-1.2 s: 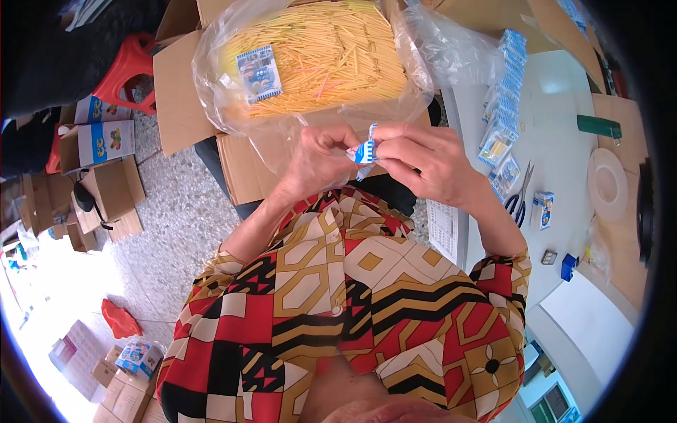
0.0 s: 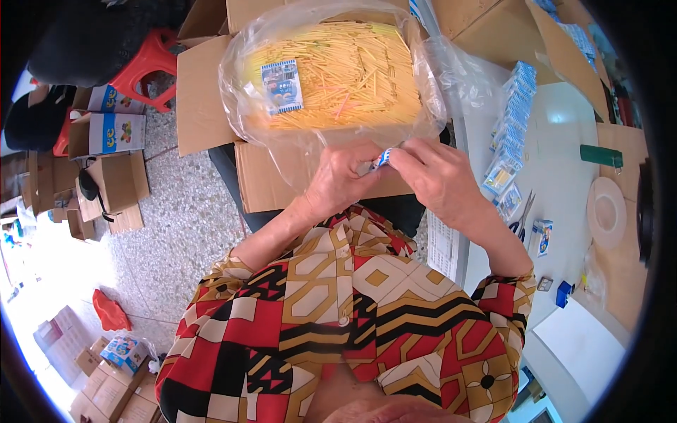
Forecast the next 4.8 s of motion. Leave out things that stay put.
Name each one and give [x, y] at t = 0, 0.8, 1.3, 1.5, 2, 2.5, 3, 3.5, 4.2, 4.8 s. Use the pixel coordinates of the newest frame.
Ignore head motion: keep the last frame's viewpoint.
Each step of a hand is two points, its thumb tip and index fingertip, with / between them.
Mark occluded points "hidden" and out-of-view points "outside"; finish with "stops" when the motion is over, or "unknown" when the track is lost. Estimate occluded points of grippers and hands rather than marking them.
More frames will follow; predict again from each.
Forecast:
small blue and white plastic packet: [382, 160] [356, 119] [340, 115] [338, 116] [341, 119] [350, 122] [360, 117] [369, 124] [373, 130] [376, 119]
bunch of thin yellow sticks: hidden hidden hidden hidden hidden [401, 45] [430, 68] [412, 97] [411, 111] [382, 104]
left hand: [382, 167]/[379, 160] [358, 132]/[352, 130] [344, 129]/[338, 130] [343, 131]/[340, 126] [345, 135]/[342, 128] [353, 138]/[350, 130] [360, 132]/[353, 132] [369, 141]/[361, 139] [372, 145]/[365, 141] [372, 136]/[362, 132]
right hand: [400, 169]/[395, 161] [382, 116]/[383, 101] [381, 43]/[383, 35] [379, 43]/[379, 34] [374, 43]/[371, 41] [387, 47]/[389, 46] [422, 59]/[420, 55] [402, 103]/[405, 91] [411, 118]/[410, 110] [388, 89]/[376, 90]

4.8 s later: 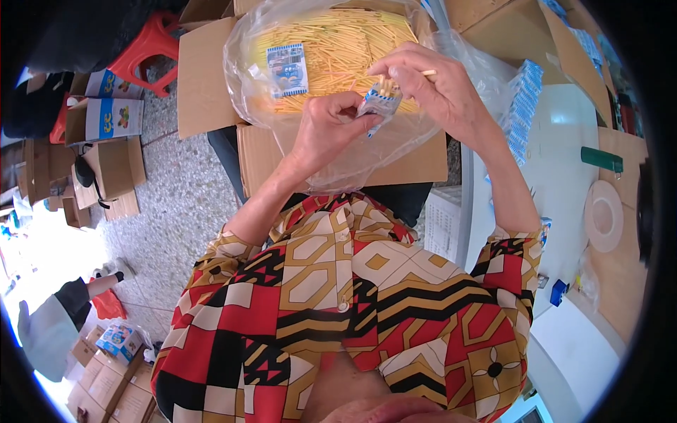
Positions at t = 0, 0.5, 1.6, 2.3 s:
small blue and white plastic packet: [380, 105] [376, 101] [387, 105] [451, 139]
bunch of thin yellow sticks: [387, 88] hidden hidden [443, 149]
left hand: [375, 122]/[364, 117] [375, 114]/[378, 101] [380, 111]/[382, 112] [438, 139]/[446, 127]
right hand: [394, 73]/[381, 74] [406, 55]/[375, 61] [405, 87]/[384, 70] [450, 157]/[447, 140]

